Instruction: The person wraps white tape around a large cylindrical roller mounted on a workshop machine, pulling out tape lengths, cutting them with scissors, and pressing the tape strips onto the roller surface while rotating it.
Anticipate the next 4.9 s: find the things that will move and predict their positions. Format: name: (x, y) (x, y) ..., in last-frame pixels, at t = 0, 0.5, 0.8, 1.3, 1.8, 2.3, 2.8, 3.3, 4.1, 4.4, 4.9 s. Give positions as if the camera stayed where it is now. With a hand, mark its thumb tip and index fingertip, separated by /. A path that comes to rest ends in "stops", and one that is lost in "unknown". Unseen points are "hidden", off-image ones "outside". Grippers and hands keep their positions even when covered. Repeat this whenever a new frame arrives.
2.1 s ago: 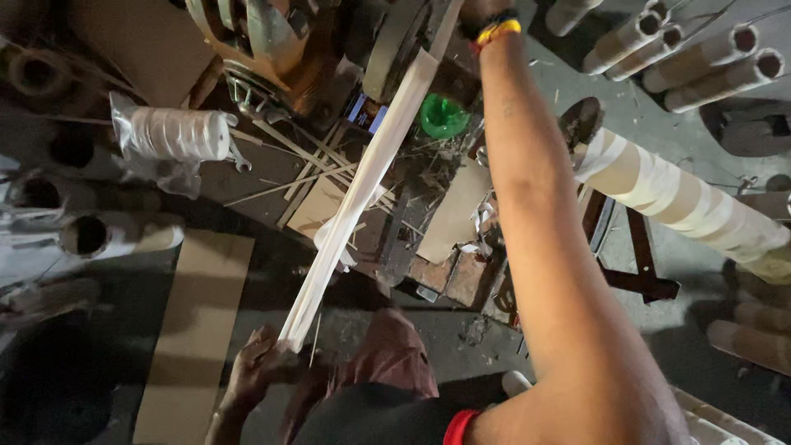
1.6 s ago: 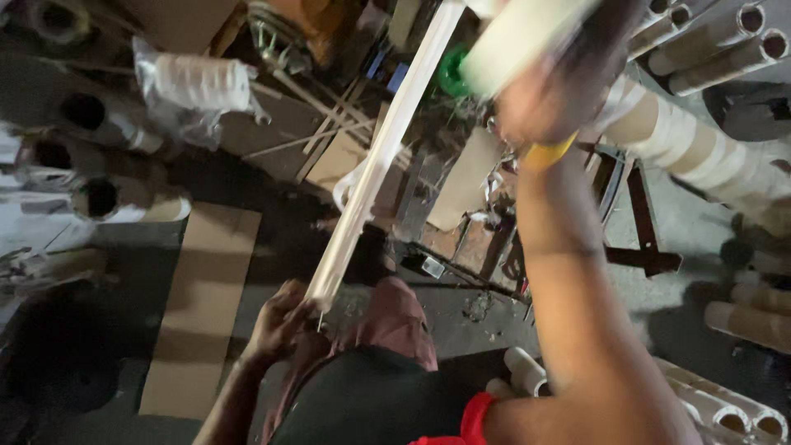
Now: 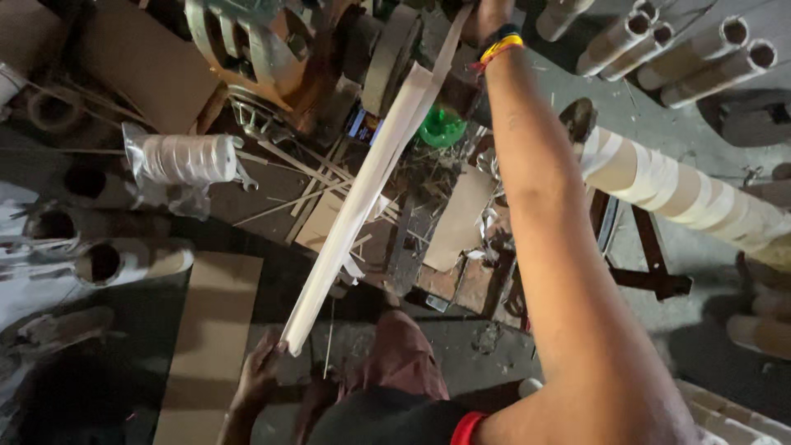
roll of white tape: hidden (471, 11) outside (413, 354) (512, 14) outside outside (297, 439) (272, 372) (234, 317) (255, 219)
bundle of long white tape strips: (358, 204) (366, 207) (367, 236) (352, 227) (361, 201) (364, 210) (366, 227) (352, 260) (309, 262) (312, 232) (377, 164)
left hand: (284, 342)/(289, 338) (303, 350)/(311, 350) (315, 338)/(338, 336) (303, 331)/(316, 332) (297, 331)/(298, 319) (303, 340)/(305, 327) (296, 356)/(328, 360) (325, 337)/(343, 323) (255, 328)/(258, 321) (259, 254)/(259, 253) (279, 165)/(279, 169)

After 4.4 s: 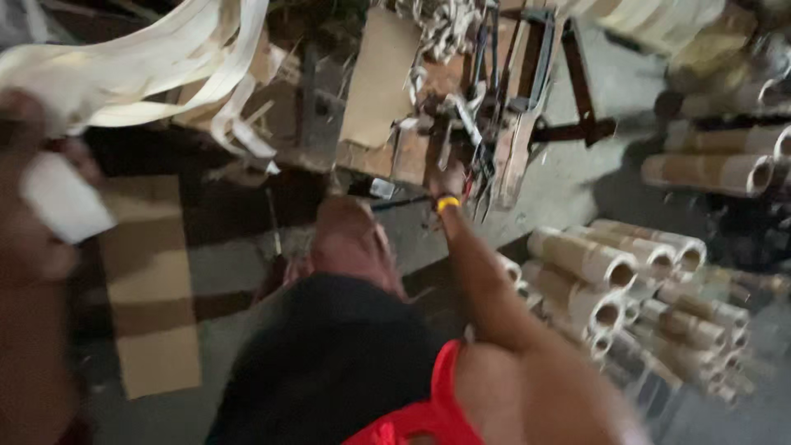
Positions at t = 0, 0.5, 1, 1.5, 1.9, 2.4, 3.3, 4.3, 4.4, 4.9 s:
roll of white tape: (67, 198) (34, 46) (63, 44) (56, 24) (98, 27) (111, 22) (116, 29) (132, 5) (134, 5) hidden
bundle of long white tape strips: (148, 68) outside outside outside outside outside outside outside outside outside
large black-handled scissors: (467, 130) (466, 124) (397, 136) (293, 130) (299, 125) (310, 127) (310, 121) (318, 105) (317, 108) (290, 88)
left hand: (64, 101)/(73, 108) outside outside outside outside outside outside outside outside outside
right hand: (429, 165)/(451, 157) (442, 159)/(454, 149) (423, 204)/(403, 200) (389, 196)/(348, 187) (393, 199)/(353, 182) (407, 195)/(355, 185) (365, 177)/(354, 183) (393, 180)/(356, 176) (392, 186)/(350, 174) (382, 172)/(327, 156)

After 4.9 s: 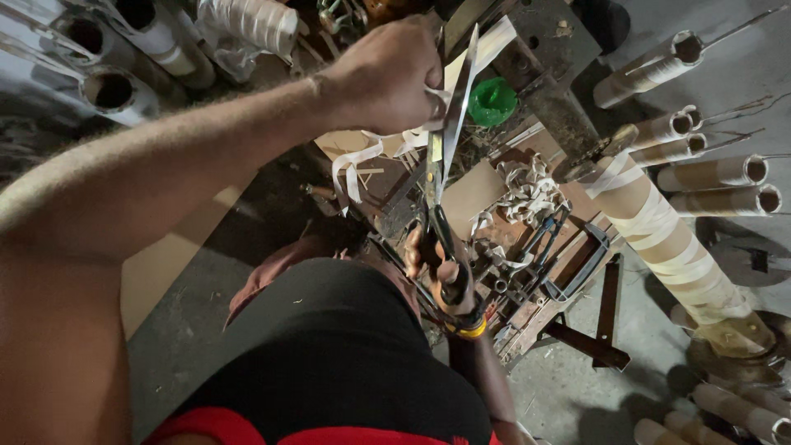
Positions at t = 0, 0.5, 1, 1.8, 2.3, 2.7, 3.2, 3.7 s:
roll of white tape: hidden hidden hidden (322, 138) (286, 151) hidden hidden hidden
bundle of long white tape strips: (476, 59) (466, 67) (448, 84) (425, 98) (419, 100) stops
large black-handled scissors: (435, 185) (416, 187) (404, 172) (396, 175) (449, 229) (433, 203) (418, 190) (418, 190)
left hand: (434, 105)/(416, 99) (408, 104)/(387, 105) (366, 118)/(361, 125) (355, 118)/(343, 122) (313, 131)/(301, 131) (316, 130)/(318, 91) (324, 99)/(327, 57) (313, 38)/(289, 4)
right hand: (455, 272)/(414, 238) (431, 248)/(404, 241) (409, 229)/(398, 227) (401, 211)/(396, 215) (430, 249)/(436, 251) (415, 210)/(433, 206) (500, 70)/(538, 80) (520, 68)/(541, 58)

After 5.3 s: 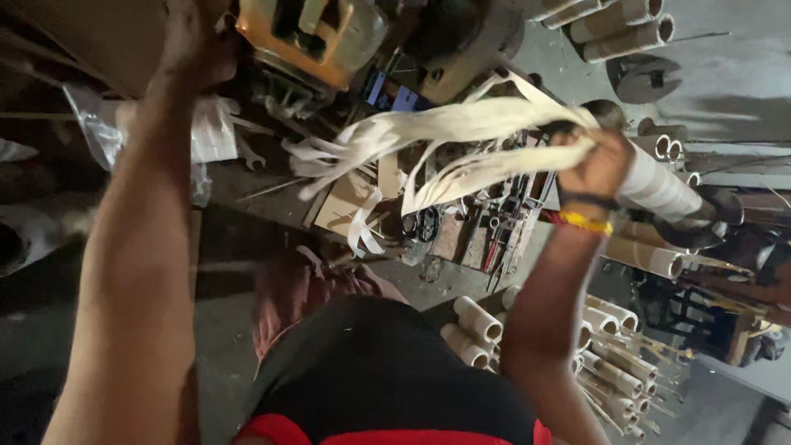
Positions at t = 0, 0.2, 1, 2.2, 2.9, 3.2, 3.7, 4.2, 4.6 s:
bundle of long white tape strips: (482, 130) (538, 201) (351, 369) (345, 262) stops
curled scrap of white tape: (363, 225) (363, 225) (363, 225) hidden (377, 170) (358, 167) stops
right hand: (600, 129)/(593, 124) (674, 270)/(663, 249) (387, 348)/(382, 338) (383, 220)/(386, 216) (403, 233)/(415, 217) (428, 275)/(433, 268) (467, 264)/(472, 262) (447, 214)/(451, 209) (453, 302)/(450, 301)

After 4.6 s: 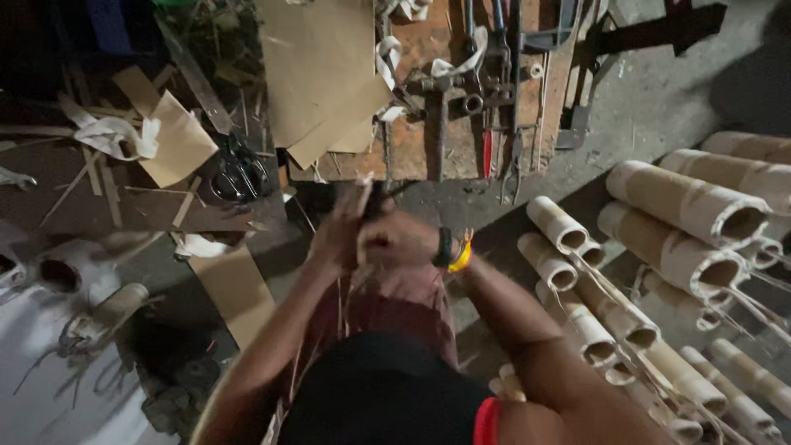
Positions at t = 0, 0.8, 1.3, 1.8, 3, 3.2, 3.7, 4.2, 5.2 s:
single white tape strip: (465, 59) (465, 59) (465, 59) (448, 68) (457, 164) (454, 161) (307, 244) (89, 168) (81, 202)
single white tape strip: (388, 59) (401, 237) (308, 145) (339, 149) stops
left hand: (383, 237)/(361, 186) (408, 240)/(407, 230) (309, 121)/(315, 103) (355, 196)/(328, 162) (353, 173)/(350, 165) (344, 189)/(347, 178) (311, 211)/(317, 200) (106, 176)/(101, 180) (212, 248)/(213, 240)
right hand: (365, 254)/(360, 253) (444, 276)/(436, 261) (406, 136)/(407, 121) (455, 70)/(448, 47) (573, 157)/(572, 147) (597, 139)/(604, 134) (408, 186)/(401, 173) (422, 227)/(424, 218) (347, 227)/(361, 219)

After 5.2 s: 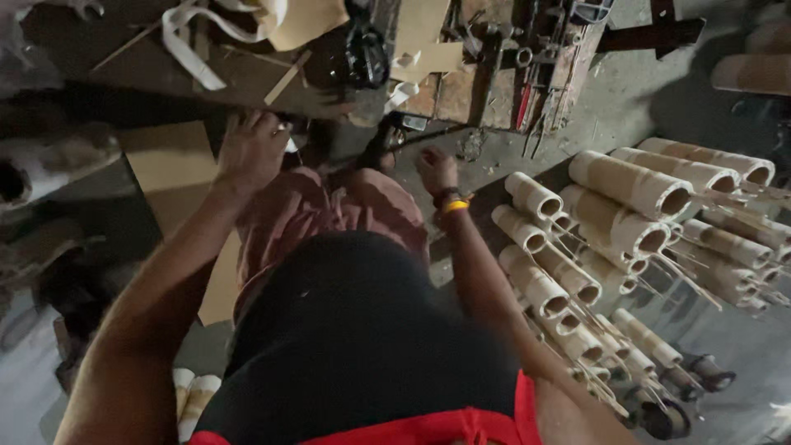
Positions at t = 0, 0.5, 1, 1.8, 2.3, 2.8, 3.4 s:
single white tape strip: (403, 89) (403, 89) (403, 89) (424, 131) (523, 75) outside outside
left hand: (286, 138)/(288, 129) (282, 142)/(287, 121) (289, 129)/(293, 107) (434, 182)/(422, 124) (473, 71)/(468, 68) outside outside
right hand: (410, 146)/(418, 142) (403, 66)/(406, 74) (441, 60)/(441, 47) (441, 142)/(441, 117) (647, 101)/(636, 92) outside outside

